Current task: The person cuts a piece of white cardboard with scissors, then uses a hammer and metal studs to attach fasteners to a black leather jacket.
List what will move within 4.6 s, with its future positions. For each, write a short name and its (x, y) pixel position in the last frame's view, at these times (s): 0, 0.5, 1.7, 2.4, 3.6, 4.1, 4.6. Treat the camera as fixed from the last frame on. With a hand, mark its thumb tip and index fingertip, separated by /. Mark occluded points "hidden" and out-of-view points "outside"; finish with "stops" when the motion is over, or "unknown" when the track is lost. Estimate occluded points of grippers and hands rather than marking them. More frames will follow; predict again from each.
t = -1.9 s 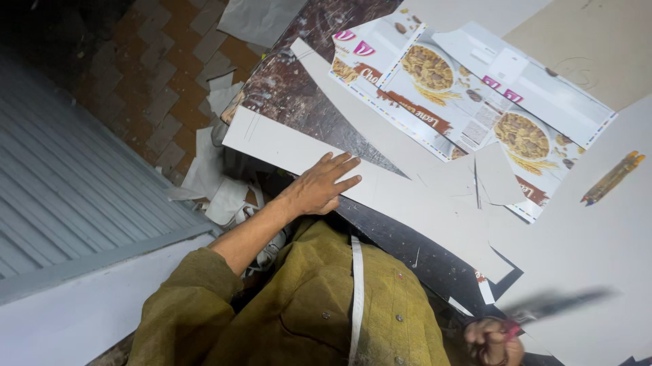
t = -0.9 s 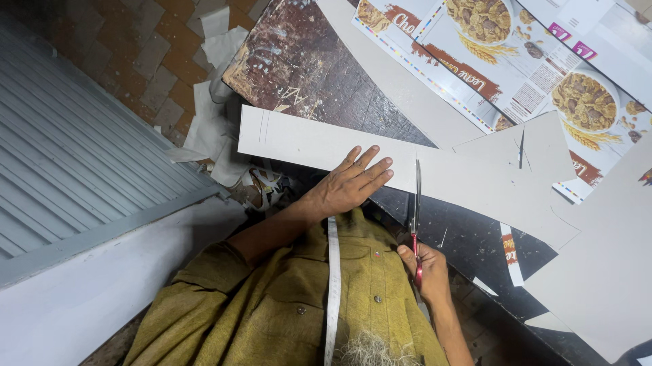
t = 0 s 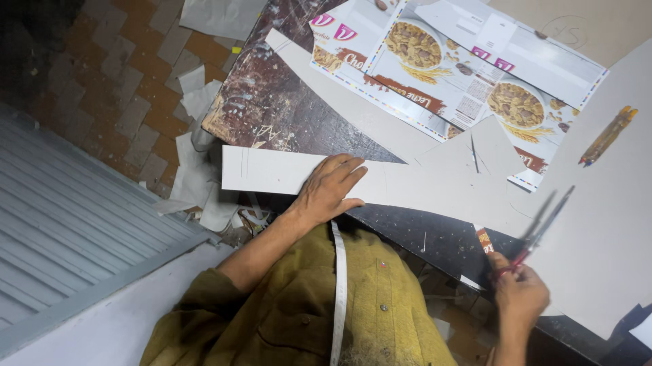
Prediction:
red-handled scissors: (532, 242) (562, 258) stops
long white cardboard strip: (301, 174) (305, 168) (316, 174) (310, 179) (324, 178) (323, 177) (318, 178)
shaped white cardboard piece: (469, 183) (476, 184) (476, 183) (483, 187) (478, 190) stops
small pink stapler: hidden hidden hidden hidden hidden (513, 270) (484, 261)
left hand: (360, 206)/(362, 169) (361, 199)/(377, 165) (378, 182)/(389, 166) (389, 194)/(389, 177) (385, 196)/(383, 193) stops
right hand: (495, 257)/(500, 271) (394, 203)/(400, 192) (399, 211)/(399, 191) (429, 226)/(435, 215) (606, 266)/(604, 266) (538, 266)/(512, 257) (497, 252)/(480, 242)

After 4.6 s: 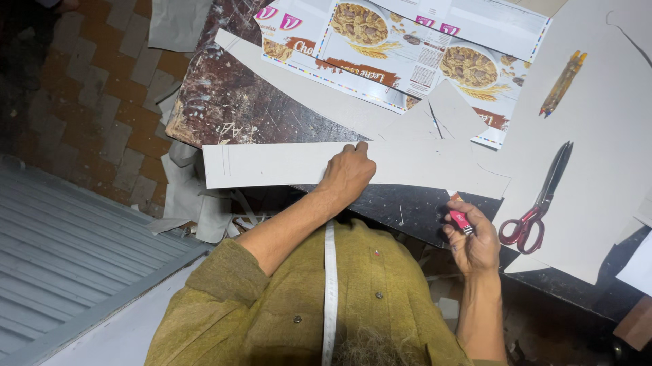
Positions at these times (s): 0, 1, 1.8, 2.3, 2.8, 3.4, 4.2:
long white cardboard strip: (287, 165) (283, 163) (280, 159) (283, 157) (232, 162) (232, 162) hidden
cereal-box cardboard pattern: (413, 51) (413, 51) (481, 56) (537, 60) (399, 90) (326, 217) (349, 193)
small pink stapler: (461, 222) (539, 133) hidden hidden (473, 173) (469, 218) (477, 208)
left hand: (354, 172)/(354, 169) (347, 175)/(360, 159) (351, 172)/(351, 164) (366, 191)/(359, 164) (312, 118)/(314, 103) (224, 207)/(224, 187) (244, 176)/(218, 173)
right hand: (472, 210)/(455, 203) (521, 119)/(530, 122) unknown

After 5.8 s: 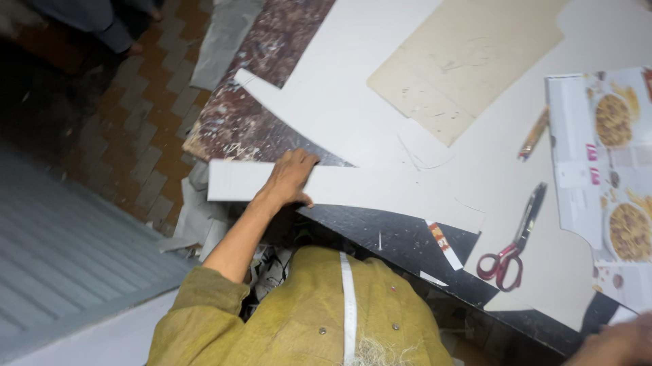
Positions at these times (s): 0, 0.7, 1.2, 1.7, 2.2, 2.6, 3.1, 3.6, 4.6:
long white cardboard strip: (260, 181) (333, 194) (436, 165) (422, 153) (418, 172) (416, 168) (413, 162) (412, 165) (421, 123)
shaped white cardboard piece: (407, 191) (427, 186) (557, 71) (441, 50) (401, 88) (394, 93) (389, 94) (390, 92) (391, 89)
cereal-box cardboard pattern: (611, 173) (632, 187) stops
bundle of yellow pencils: (534, 135) (534, 135) (534, 135) (534, 135) (541, 123) (469, 171) (452, 172) (443, 170) (420, 145)
left hand: (313, 208)/(318, 159) (377, 201)/(380, 177) (452, 145)/(451, 100) (414, 142)/(404, 96) (407, 155)/(388, 145) (408, 151)/(397, 133) (409, 151)/(405, 127) (409, 153)/(403, 129) (389, 152)/(386, 103)
right hand: (628, 307)/outside (433, 222)/(456, 200) (441, 214)/(473, 198) (469, 211)/(474, 205) (530, 129)/(553, 124) (458, 153)/(456, 151) (437, 151)/(436, 151) (430, 151)/(434, 148) (402, 127)/(405, 126)

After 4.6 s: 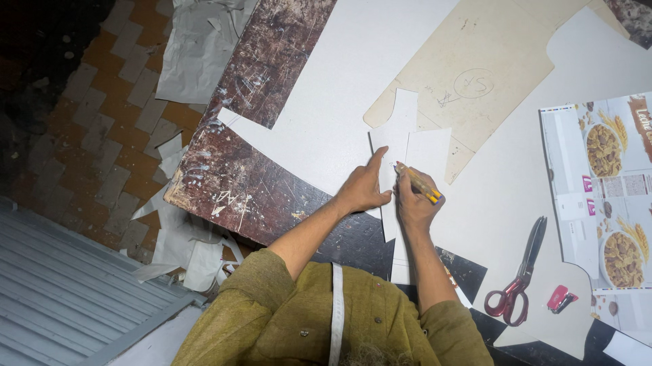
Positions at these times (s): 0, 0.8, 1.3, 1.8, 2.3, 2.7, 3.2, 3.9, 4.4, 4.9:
long white cardboard strip: (423, 168) (421, 209) (439, 231) hidden hidden hidden hidden hidden hidden hidden
shaped white cardboard piece: (393, 137) (408, 142) (481, 125) hidden hidden hidden hidden hidden hidden hidden
cereal-box cardboard pattern: (606, 198) (606, 198) (606, 198) (606, 198) (608, 205) (651, 180) (514, 96) (408, 134) (384, 79) (433, 129)
bundle of yellow pencils: (420, 184) (431, 231) (463, 257) outside (587, 250) outside outside (496, 204) stops
beige cardboard pattern: (474, 71) (474, 71) (474, 71) (474, 71) (488, 67) (472, 74) (382, 118) (349, 150) stops
left hand: (390, 196)/(384, 143) (399, 208)/(402, 174) (438, 229)/(436, 185) (367, 184)/(370, 179) (419, 142)/(403, 92) (387, 140)/(382, 127) (340, 198)/(343, 192) (361, 166)/(355, 142) (322, 103)/(310, 65) (374, 231)/(384, 217)
right hand: (403, 171)/(405, 167) (430, 227)/(440, 205) (454, 247)/(462, 232) outside (575, 253)/(609, 235) outside (651, 159)/outside (500, 271)/(516, 258) outside outside

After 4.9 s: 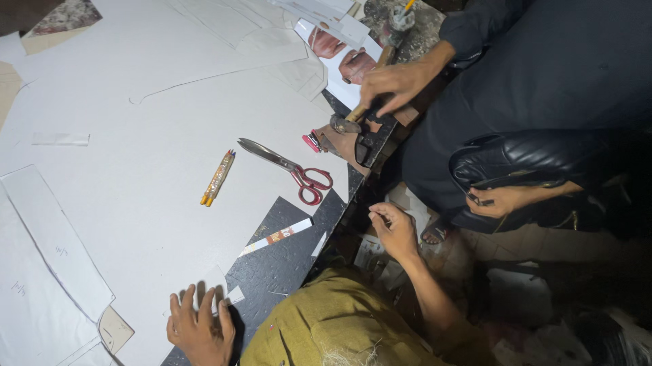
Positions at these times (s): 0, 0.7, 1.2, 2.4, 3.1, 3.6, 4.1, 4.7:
black leather jacket: (540, 178) (540, 178) (586, 153) (532, 171) (523, 171) (528, 160) (515, 153) (502, 167)
left hand: (221, 303)/(208, 290) (233, 298)/(223, 285) (233, 292)/(220, 282) (228, 298)/(217, 286) (259, 271)/(255, 258) (396, 198)/(398, 187) (386, 197)/(388, 188) (373, 194)/(367, 184)
right hand: (372, 214)/(372, 207) (458, 213)/(469, 206) (474, 188)/(472, 183) (425, 187)/(433, 183) (419, 185)/(416, 185) (400, 197)/(398, 198) (397, 196)/(392, 198) (386, 174)/(383, 177)

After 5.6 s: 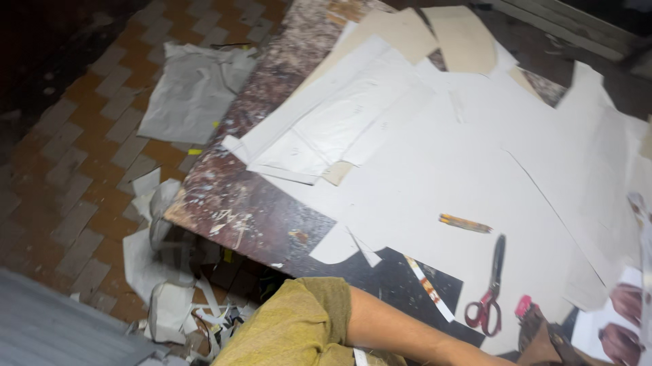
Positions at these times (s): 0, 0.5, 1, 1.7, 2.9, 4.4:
bundle of yellow pencils: (465, 223) (465, 223) (465, 223) (566, 250) (549, 257) hidden
black leather jacket: outside (517, 159) (409, 52) (400, 111) (363, 107) (349, 86)
left hand: outside (625, 316)/(644, 275) (504, 122)/(489, 124) (416, 198)/(439, 191) (376, 218)/(387, 210) (386, 131)/(387, 121)

